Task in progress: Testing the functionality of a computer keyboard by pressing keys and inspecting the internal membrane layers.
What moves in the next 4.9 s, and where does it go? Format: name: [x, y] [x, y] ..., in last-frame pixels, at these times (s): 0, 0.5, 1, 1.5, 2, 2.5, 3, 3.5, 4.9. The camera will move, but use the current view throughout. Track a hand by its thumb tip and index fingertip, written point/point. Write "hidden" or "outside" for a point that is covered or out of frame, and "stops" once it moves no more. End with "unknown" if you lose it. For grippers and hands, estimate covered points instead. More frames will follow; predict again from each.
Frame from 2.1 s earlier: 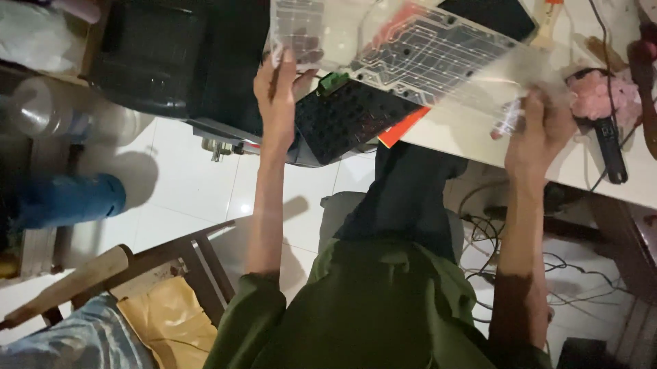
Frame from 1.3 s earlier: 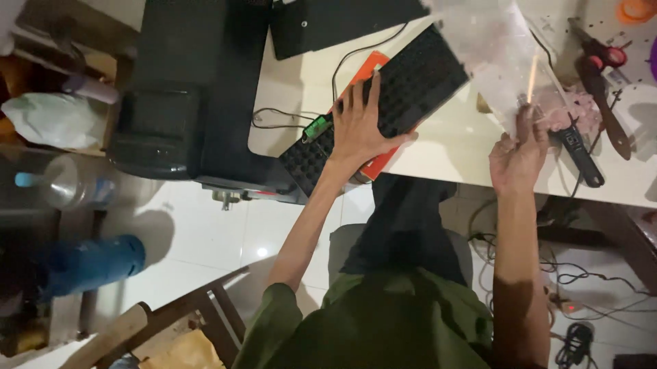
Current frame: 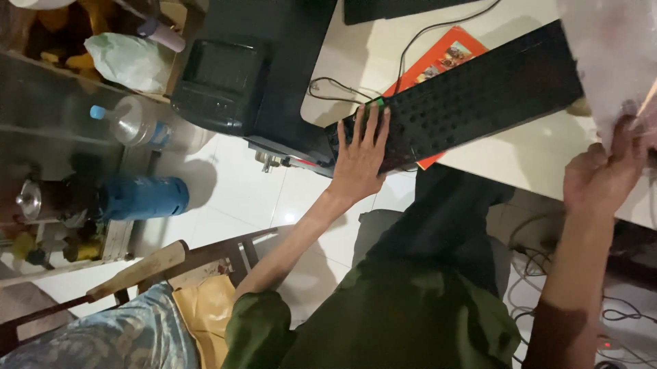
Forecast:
black keyboard with red keys: [457, 100] [456, 103] [470, 80] [422, 52] [362, 51] [374, 90] [395, 92] [412, 105] [414, 68]
clear keyboard membrane sheet: [614, 62] [616, 63] [622, 46] [621, 43] [610, 53] [491, 63] [474, 27] stops
left hand: [383, 172]/[389, 112] [380, 151]/[394, 112] [377, 142]/[392, 100] [361, 99]/[365, 95] [328, 139]/[333, 121] [372, 179]/[371, 155] [400, 190]/[401, 170] [395, 165]/[399, 162] [444, 124]/[449, 119]
right hand: [626, 125]/[637, 112] [623, 123]/[635, 108] [626, 120]/[635, 109] [639, 117]/[641, 112] [606, 132]/[605, 127] [530, 144]/[530, 136] [489, 203]/[480, 185] [514, 194]/[494, 197] [585, 128]/[575, 119]

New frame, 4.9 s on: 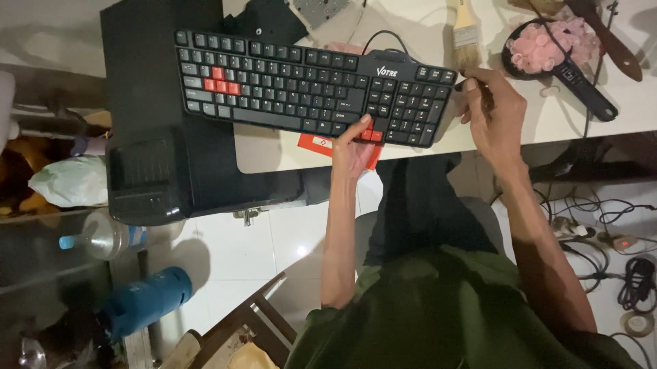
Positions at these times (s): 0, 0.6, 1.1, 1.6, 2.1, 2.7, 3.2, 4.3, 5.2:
black keyboard with red keys: [313, 89] [318, 92] [319, 91] [329, 91] [329, 93] [335, 90] stops
left hand: [366, 123]/[369, 117] [365, 122]/[366, 116] [365, 121]/[367, 113] [367, 123]/[367, 114] [367, 121]/[365, 110] [369, 119]/[369, 109] [369, 120]/[367, 106] stops
right hand: [472, 82]/[463, 76] [469, 87]/[464, 77] [468, 89]/[460, 79] [466, 91]/[460, 81] [464, 89]/[459, 82] [465, 88]/[461, 79] [466, 89]/[470, 61] [459, 96]/[472, 57] [459, 97]/[464, 71]

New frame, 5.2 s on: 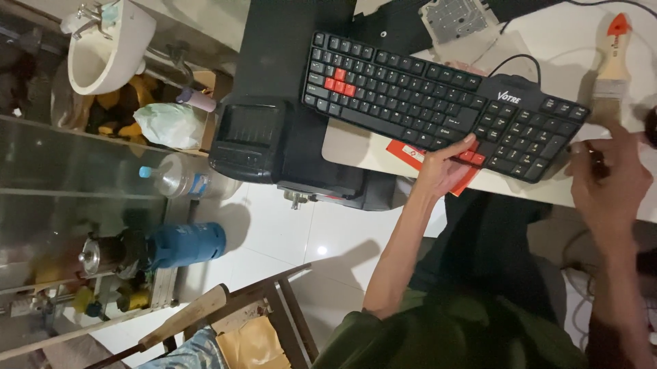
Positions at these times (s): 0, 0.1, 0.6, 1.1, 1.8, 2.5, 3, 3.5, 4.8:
black keyboard with red keys: [443, 106] [443, 106] [443, 105] [445, 105] [445, 104] [480, 117] [479, 99] [479, 126] [478, 143]
left hand: [470, 142]/[472, 127] [472, 141]/[470, 125] [471, 141]/[474, 128] [470, 143]/[473, 128] [476, 139]/[482, 129] [409, 139]/[421, 124] [406, 128]/[416, 115] [409, 145]/[424, 137] [441, 188]/[444, 214]
right hand: [580, 148]/[597, 122] [579, 146]/[587, 132] [571, 149]/[574, 151] [569, 151]/[572, 161] [566, 152]/[570, 160] [649, 123]/[650, 132] [563, 172]/[564, 153] [511, 206]/[519, 189] [532, 198]/[527, 197]

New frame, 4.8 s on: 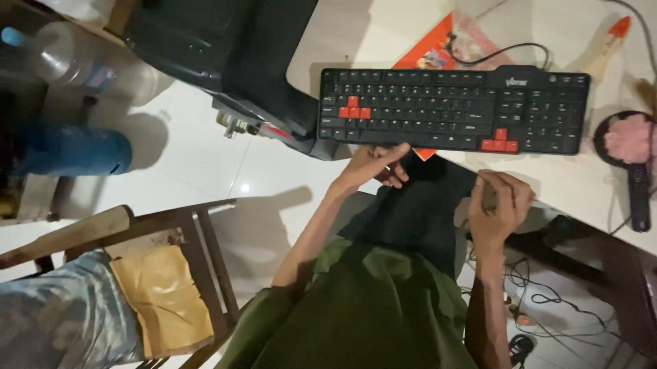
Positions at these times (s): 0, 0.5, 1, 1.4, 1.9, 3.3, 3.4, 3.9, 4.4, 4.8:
left hand: [410, 148]/[401, 175] [358, 132]/[341, 99] [365, 131]/[353, 100] [373, 133]/[363, 101] [389, 141]/[379, 102] [370, 146]/[367, 110] [371, 145]/[367, 108] [376, 144]/[371, 97] [379, 145]/[371, 96] [379, 150]/[377, 99]

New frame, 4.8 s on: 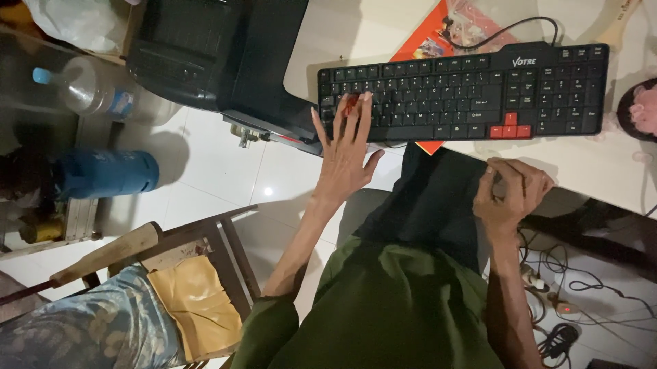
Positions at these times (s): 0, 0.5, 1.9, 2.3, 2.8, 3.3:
left hand: [382, 149]/[370, 99] [388, 143]/[377, 96] [387, 151]/[396, 104] stops
right hand: [494, 164]/[493, 160] [491, 163]/[490, 159] [411, 146]/[418, 99] stops

